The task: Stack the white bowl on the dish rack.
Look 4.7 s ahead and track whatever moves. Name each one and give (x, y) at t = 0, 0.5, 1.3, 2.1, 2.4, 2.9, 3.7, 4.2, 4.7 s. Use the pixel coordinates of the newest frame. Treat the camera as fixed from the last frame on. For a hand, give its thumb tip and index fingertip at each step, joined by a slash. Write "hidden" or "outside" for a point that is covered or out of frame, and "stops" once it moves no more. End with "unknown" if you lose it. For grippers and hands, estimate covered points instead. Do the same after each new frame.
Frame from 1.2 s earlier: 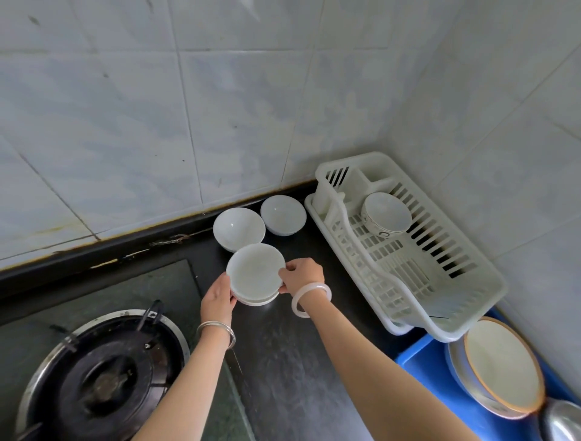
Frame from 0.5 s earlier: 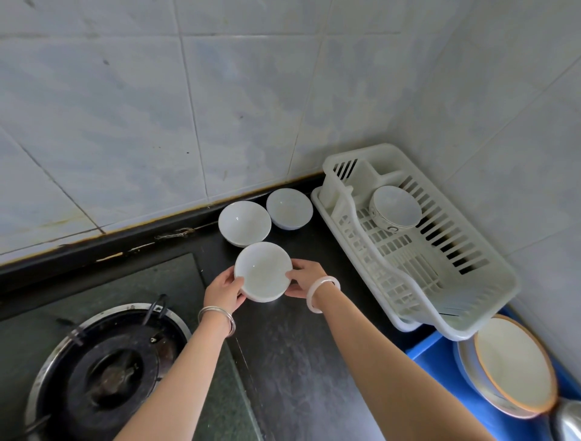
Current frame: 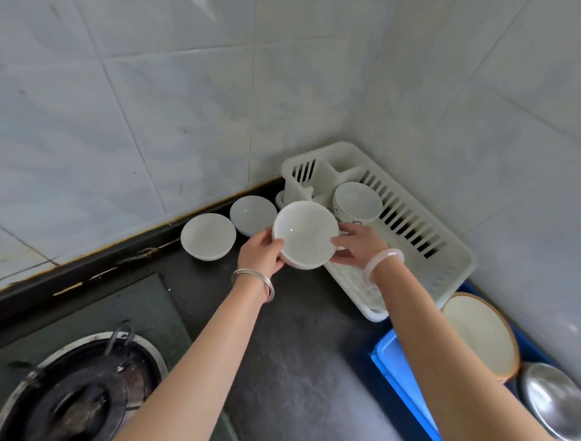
stack of two white bowls: (306, 235) (406, 235) (407, 251) stops
white bowl: (208, 236) (208, 236) (208, 236) (208, 236) (208, 236) (211, 236) (213, 247) (214, 246) (305, 210)
white bowl: (252, 216) (252, 216) (252, 216) (252, 216) (252, 216) (255, 215) (208, 229) (211, 231) (307, 194)
left hand: (282, 241)/(283, 225) (384, 237)/(391, 225) (389, 253)/(388, 242) (352, 231)/(354, 217) (250, 237)/(241, 224) (192, 255)/(180, 235) (183, 239)/(182, 234) (184, 238)/(185, 235) (275, 189)/(278, 190)
right hand: (331, 241)/(328, 225) (426, 224)/(423, 233) (426, 236)/(427, 251) (397, 218)/(386, 222) (296, 224)/(291, 228) (270, 228)/(270, 225) (233, 226)/(232, 230) (232, 235)/(233, 224) (328, 208)/(327, 198)

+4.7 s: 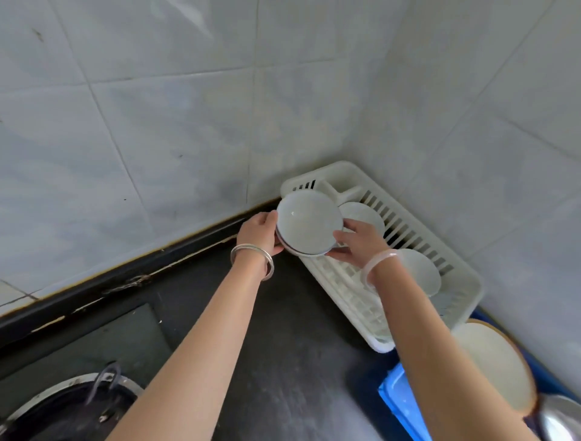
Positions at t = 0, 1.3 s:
white bowl: (307, 235) (358, 270)
white bowl: (310, 221) (363, 263)
left hand: (275, 215)/(279, 215) (344, 244)/(343, 251)
right hand: (331, 235)/(330, 223) (379, 280)/(376, 279)

